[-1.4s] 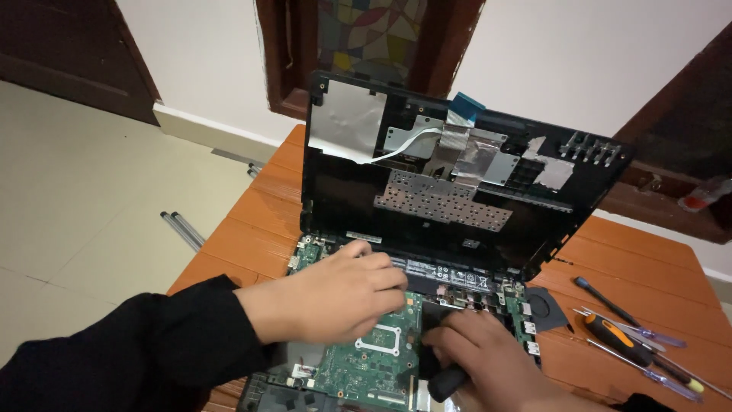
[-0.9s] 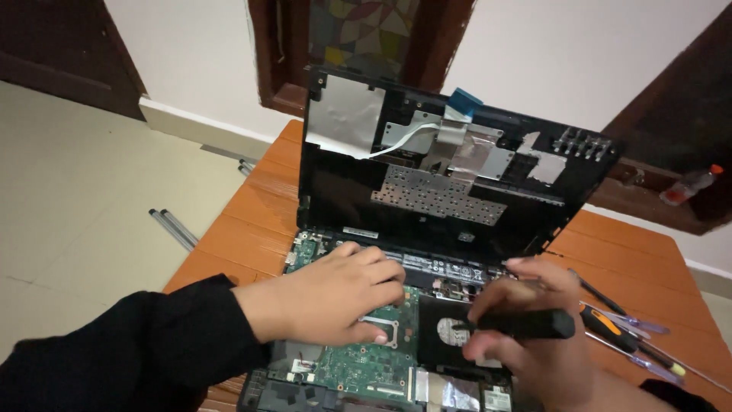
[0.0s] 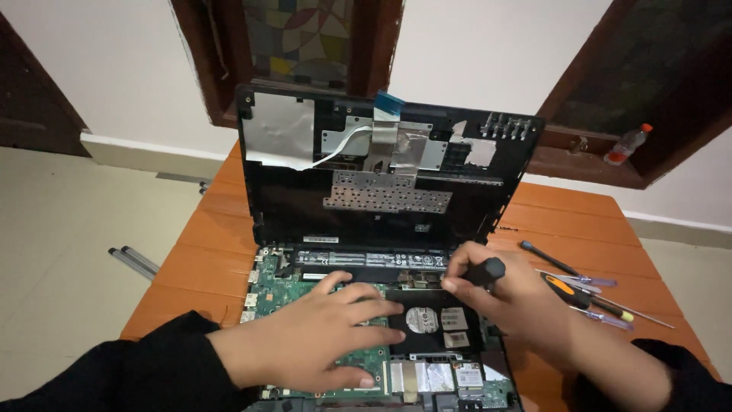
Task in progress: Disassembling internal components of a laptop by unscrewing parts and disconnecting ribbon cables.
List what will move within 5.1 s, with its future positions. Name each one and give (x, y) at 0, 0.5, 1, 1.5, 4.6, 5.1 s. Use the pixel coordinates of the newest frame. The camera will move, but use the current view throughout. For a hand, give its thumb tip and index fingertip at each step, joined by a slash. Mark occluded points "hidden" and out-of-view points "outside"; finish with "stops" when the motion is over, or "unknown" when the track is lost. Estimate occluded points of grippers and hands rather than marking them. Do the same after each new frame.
black-handled screwdriver: (482, 274) (490, 274) (513, 273) (499, 279) (449, 349) (474, 344)
right hand: (444, 280)/(453, 289) (450, 276)/(459, 286) (471, 274)/(478, 284) (461, 280)/(472, 292) (413, 367)/(413, 316) (437, 344)/(422, 318)

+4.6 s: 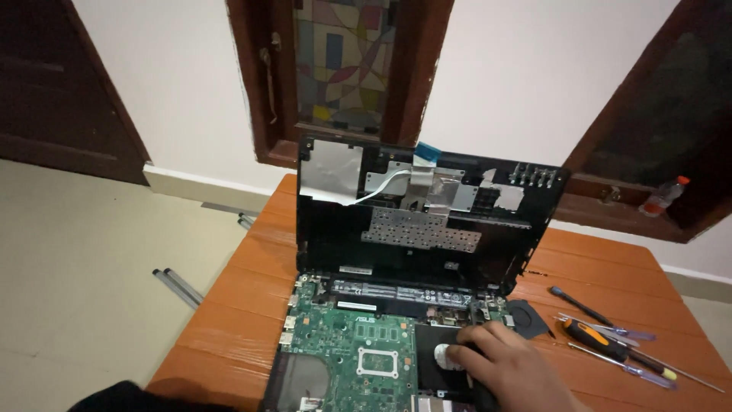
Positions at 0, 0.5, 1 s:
black-handled screwdriver: (480, 393) (506, 388) (537, 382)
right hand: (443, 408)/(443, 356) (467, 387)/(452, 358) (494, 376)/(491, 347)

